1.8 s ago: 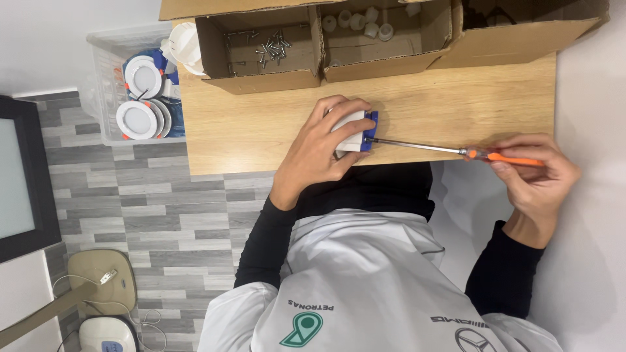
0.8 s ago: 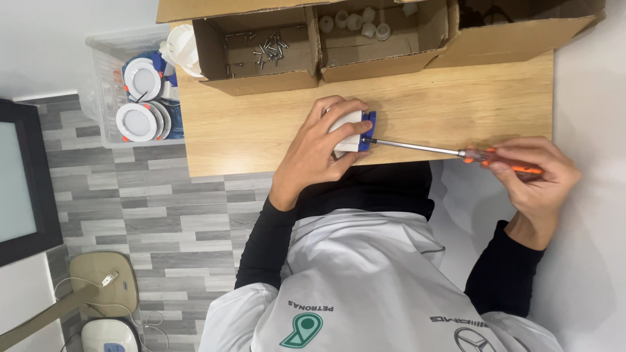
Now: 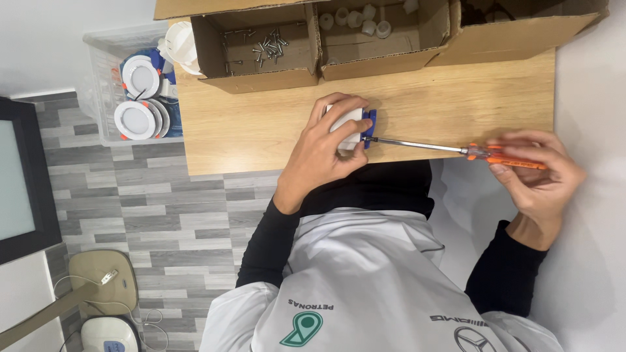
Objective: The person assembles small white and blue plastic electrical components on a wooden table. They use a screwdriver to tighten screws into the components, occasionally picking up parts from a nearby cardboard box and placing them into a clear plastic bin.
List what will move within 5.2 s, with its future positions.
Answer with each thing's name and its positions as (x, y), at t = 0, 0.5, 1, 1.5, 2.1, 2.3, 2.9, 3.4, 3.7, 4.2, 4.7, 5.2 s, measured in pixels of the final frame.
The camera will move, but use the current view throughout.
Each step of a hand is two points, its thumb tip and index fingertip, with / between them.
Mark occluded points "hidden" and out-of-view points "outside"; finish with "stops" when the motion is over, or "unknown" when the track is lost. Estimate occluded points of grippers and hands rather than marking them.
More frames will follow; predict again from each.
orange-handled screwdriver: (462, 151) (462, 150) (462, 150) (462, 149) (469, 152) (471, 152) (483, 142) (473, 135) (467, 141) (462, 150) (458, 149) (456, 150)
left hand: (361, 140)/(367, 127) (361, 137)/(367, 127) (359, 139)/(367, 128) (362, 137)/(367, 127) (369, 135)/(367, 131) (361, 132)/(358, 132) (284, 74)/(275, 77) (368, 143)/(354, 107) (365, 141)/(355, 113) (363, 139)/(359, 128) (363, 139)/(365, 128) (362, 139)/(369, 128)
right hand: (490, 163)/(505, 149) (496, 160)/(510, 153) (498, 154)/(506, 148) (519, 145)/(506, 136) (518, 163)/(515, 147) (523, 162)/(518, 147) (535, 168)/(533, 142) (530, 149)/(538, 141) (523, 151)/(527, 144) (518, 157)/(519, 151) (512, 148)/(513, 143) (487, 164)/(502, 159)

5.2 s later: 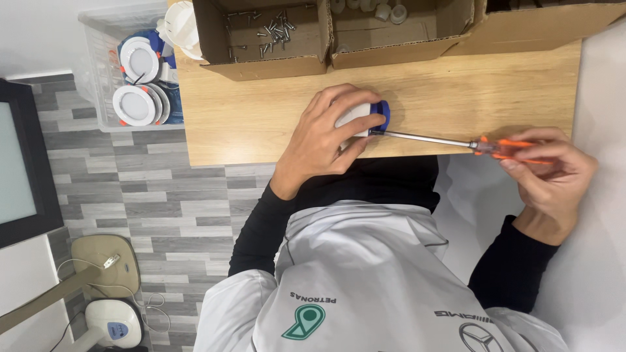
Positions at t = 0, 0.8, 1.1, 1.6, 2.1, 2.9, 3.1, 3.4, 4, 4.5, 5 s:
right hand: (502, 161)/(518, 155) (511, 169)/(520, 131) (508, 149)/(512, 144) (515, 142)/(511, 143) (528, 142)/(511, 138) (513, 153)/(520, 141) (504, 161)/(524, 150) (518, 149)/(515, 141) (512, 150)/(519, 137) (530, 133)/(520, 136) (511, 159)/(526, 156)

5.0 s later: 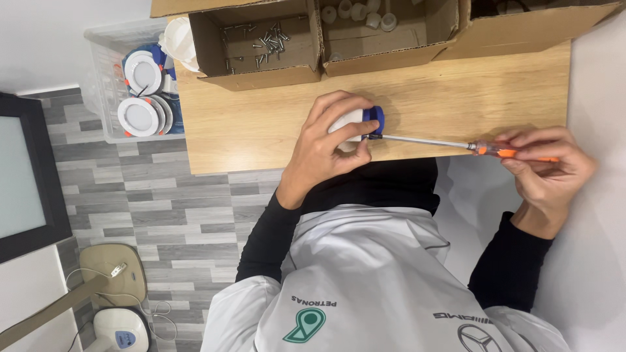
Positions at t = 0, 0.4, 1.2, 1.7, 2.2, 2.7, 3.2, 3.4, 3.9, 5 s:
orange-handled screwdriver: (468, 146) (477, 148) (498, 132) (485, 148) (479, 142) (474, 142) (467, 145) stops
small metal screw: (366, 136) (373, 136) (296, 63) hidden hidden hidden hidden hidden hidden hidden
left hand: (365, 132)/(375, 125) (373, 133)/(371, 133) (297, 67)/(278, 81) (378, 145)/(361, 111) (380, 144)/(372, 125) (380, 144)/(375, 126) (377, 141)/(378, 126) stops
right hand: (505, 159)/(520, 156) (516, 164)/(532, 164) (545, 164)/(558, 154) (552, 152)/(562, 144) (539, 148)/(548, 141) (532, 144)/(537, 140) (512, 152)/(516, 140) (502, 158)/(518, 148) (505, 152)/(506, 146) (528, 139)/(508, 136)

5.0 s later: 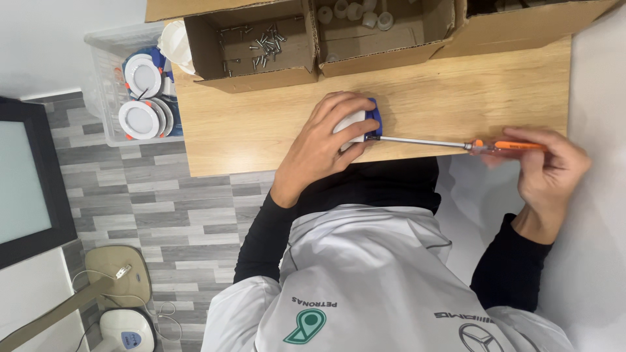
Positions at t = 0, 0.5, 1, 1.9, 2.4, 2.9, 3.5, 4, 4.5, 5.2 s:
orange-handled screwdriver: (465, 146) (466, 143) (467, 145) (466, 147) (469, 144) (469, 146) (468, 145) (470, 148) (485, 155) (492, 129)
white and blue plastic socket: (357, 122) (358, 122) (357, 122) (356, 122) (357, 123) (356, 124) (356, 126) (357, 128) (355, 136) (353, 141)
small metal screw: hidden hidden hidden hidden hidden (367, 138) (368, 137) (368, 141) (379, 145) (274, 67)
left hand: (373, 139)/(376, 126) (375, 140)/(377, 125) (375, 140)/(377, 125) (374, 139)/(375, 126) (369, 138)/(373, 128) (369, 139)/(371, 132) (365, 136)/(369, 134) (366, 139)/(371, 134) (379, 148)/(377, 145) (269, 64)/(258, 77)
right hand: (527, 136)/(507, 133) (498, 158)/(518, 137) (498, 156)/(521, 146) (521, 132)/(511, 137) (504, 156)/(527, 146) (510, 154)/(524, 144) (511, 143)/(515, 139) (502, 165)/(523, 161) (519, 176)/(539, 180) (523, 149)/(541, 155)

